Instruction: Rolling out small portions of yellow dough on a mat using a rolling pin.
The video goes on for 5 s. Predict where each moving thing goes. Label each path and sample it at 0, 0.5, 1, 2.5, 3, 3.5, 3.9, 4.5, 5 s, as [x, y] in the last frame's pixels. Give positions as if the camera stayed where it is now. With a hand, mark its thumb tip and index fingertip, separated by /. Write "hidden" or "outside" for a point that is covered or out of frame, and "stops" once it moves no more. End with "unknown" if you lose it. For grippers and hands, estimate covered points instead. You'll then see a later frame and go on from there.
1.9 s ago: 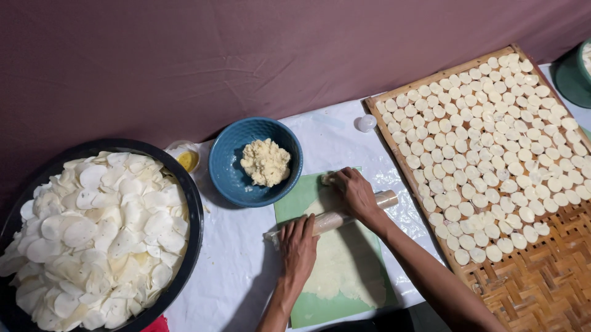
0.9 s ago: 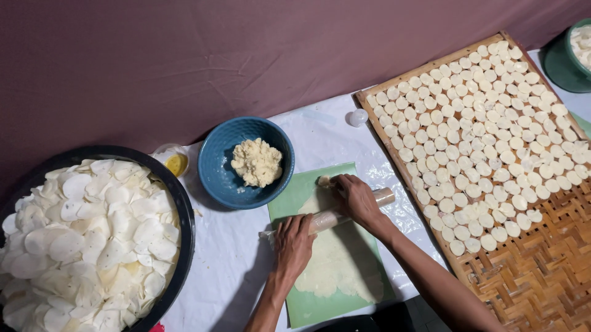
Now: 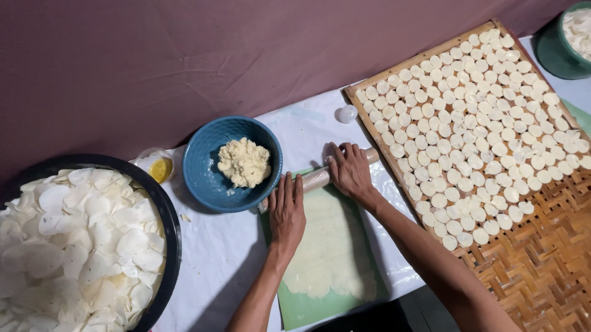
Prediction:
plastic-wrapped wooden rolling pin: [319, 179] [317, 178] [319, 195] [306, 203] [310, 194] [318, 215] [288, 204] [297, 211] [297, 213]
left hand: [300, 193]/[298, 176] [312, 192]/[293, 170] [312, 211]/[302, 194] [339, 238]/[309, 213] [294, 187]/[285, 177] [324, 225]/[310, 209] [297, 211]/[279, 201] [324, 214]/[291, 208] [334, 214]/[295, 208]
right hand: [329, 157]/[330, 145] [324, 153]/[327, 133] [328, 174]/[322, 160] [337, 178]/[335, 154] [309, 152]/[309, 132] [335, 187]/[329, 160] [279, 153]/[271, 128] [305, 169]/[293, 147] [308, 170]/[296, 150]

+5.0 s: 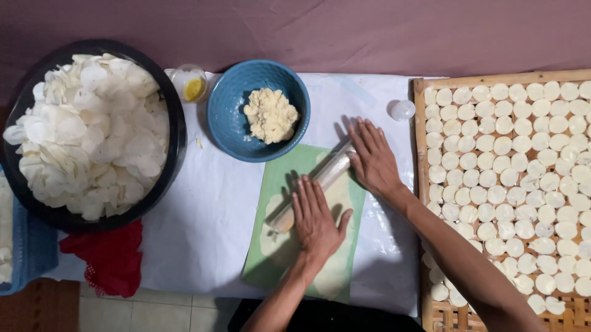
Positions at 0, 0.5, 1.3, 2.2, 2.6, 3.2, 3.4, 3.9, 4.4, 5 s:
plastic-wrapped wooden rolling pin: [316, 187] [322, 187] [343, 199] [326, 180] [325, 196] [322, 214] [323, 223] [323, 218] [325, 215] [334, 236]
left hand: [351, 207]/[316, 181] [313, 180]/[290, 163] [371, 217]/[333, 192] [331, 195]/[317, 160] [326, 214]/[313, 187] [323, 231]/[313, 206] [325, 252]/[311, 225] [335, 248]/[313, 213] [336, 248]/[315, 211] [327, 247]/[321, 226]
right hand: [349, 152]/[348, 126] [334, 128]/[338, 102] [364, 150]/[362, 124] [363, 158]/[372, 133] [364, 198]/[376, 170] [356, 218]/[370, 190] [359, 244]/[375, 216] [356, 229]/[367, 201] [358, 230]/[364, 203] [371, 279]/[369, 278]

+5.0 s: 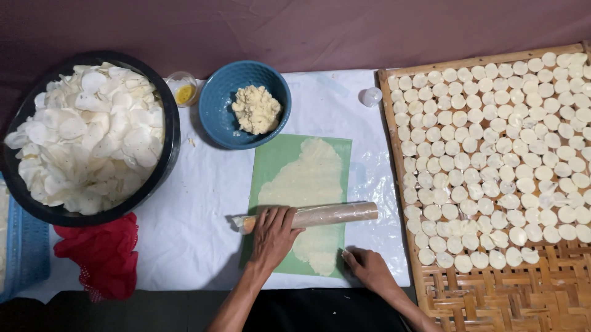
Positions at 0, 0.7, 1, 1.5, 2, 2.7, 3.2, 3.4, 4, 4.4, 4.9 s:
plastic-wrapped wooden rolling pin: [307, 217] [258, 199] [273, 202] [260, 197] [256, 196] stops
green plastic mat: [298, 204] [300, 203] [327, 202] [332, 200] stops
flattened sheet of pale yellow dough: [304, 207] [304, 204] [329, 203] [335, 202] stops
left hand: [302, 228]/[294, 208] [260, 221]/[248, 220] [273, 218]/[260, 216] [266, 205]/[248, 203] [263, 202]/[246, 200] stops
right hand: [347, 255]/[347, 256] [353, 238]/[349, 241] [388, 221]/[391, 210] [262, 102]/[264, 86] [229, 107]/[229, 103] [267, 105]/[270, 91] [262, 96]/[254, 89] [269, 97]/[259, 87] [271, 95]/[275, 94] [275, 101]/[266, 75] [277, 108]/[266, 94]

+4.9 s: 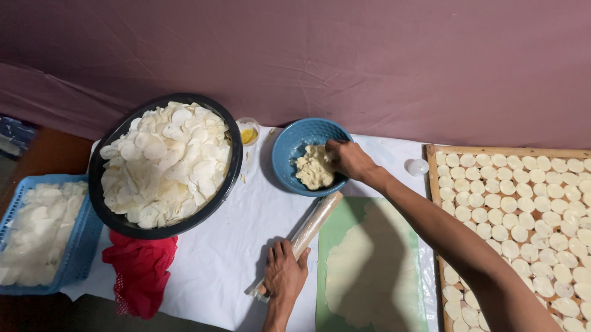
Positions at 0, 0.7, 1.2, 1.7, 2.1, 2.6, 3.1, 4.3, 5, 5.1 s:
plastic-wrapped wooden rolling pin: [301, 242] [302, 247] [303, 248] [312, 265] [322, 281] [319, 250] [342, 209] [337, 220] [335, 213] [336, 211]
green plastic mat: [369, 267] [369, 267] [369, 267] [369, 267] [379, 272] [387, 274] stops
flattened sheet of pale yellow dough: [373, 269] [373, 269] [373, 269] [373, 269] [383, 274] [388, 276] stops
small pinch of yellow dough: [331, 157] [355, 212] [354, 211] [358, 211] [358, 211] [365, 210] [361, 215] [361, 220] stops
left hand: [307, 250]/[288, 250] [309, 254]/[290, 254] [311, 257]/[295, 260] [318, 271]/[307, 283] [330, 286]/[322, 299] [326, 263]/[311, 257] [338, 224]/[335, 204] [333, 234]/[350, 213] [346, 229]/[339, 200] [345, 221]/[339, 195]
right hand: [336, 167]/[329, 153] [358, 218]/[365, 211] [359, 217]/[359, 209] [376, 205]/[374, 192] [368, 207]/[361, 196] [369, 221]/[370, 209] [369, 230]/[363, 214] [370, 185]/[380, 166] [367, 183]/[375, 166] [364, 176]/[372, 158]

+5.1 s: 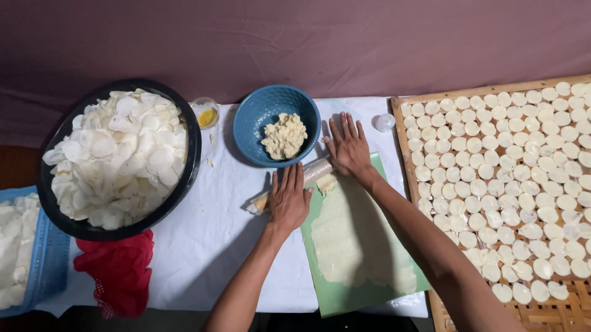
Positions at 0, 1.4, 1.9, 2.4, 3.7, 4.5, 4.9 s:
plastic-wrapped wooden rolling pin: [301, 180] [301, 175] [304, 189] [301, 190] [287, 197] [280, 194] [281, 199]
green plastic mat: [360, 233] [360, 233] [360, 233] [360, 233] [341, 236] [328, 231] [328, 231]
flattened sheet of pale yellow dough: [362, 235] [362, 235] [362, 235] [362, 235] [344, 235] [332, 231] [332, 231]
left hand: [311, 189]/[301, 164] [295, 190]/[295, 170] [313, 212]/[305, 187] [316, 213]/[303, 186] [268, 208]/[270, 191] [282, 194]/[269, 170] [277, 194]/[268, 175]
right hand: [324, 140]/[330, 120] [343, 175]/[338, 168] [332, 165]/[331, 141] [332, 168]/[331, 145] [325, 160]/[333, 166] [311, 170]/[337, 152] [312, 185]/[336, 163]

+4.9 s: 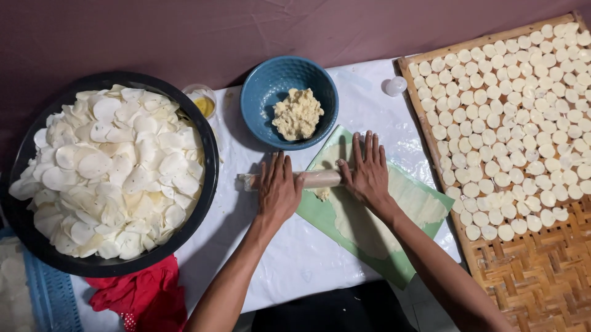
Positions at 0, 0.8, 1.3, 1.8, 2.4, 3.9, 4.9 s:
plastic-wrapped wooden rolling pin: [307, 180] [305, 191] [305, 190] [308, 195] [310, 200] [310, 206] [319, 214]
left hand: [302, 176]/[287, 157] [315, 210]/[295, 179] [315, 203]/[293, 173] [312, 207]/[294, 181] [311, 214]/[301, 187] [297, 197]/[277, 179] [316, 219]/[287, 200]
right hand: [339, 160]/[357, 133] [334, 173]/[347, 144] [332, 168]/[347, 140] [335, 177]/[350, 148] [332, 169]/[349, 141] [330, 172]/[346, 141] [338, 184]/[341, 156]

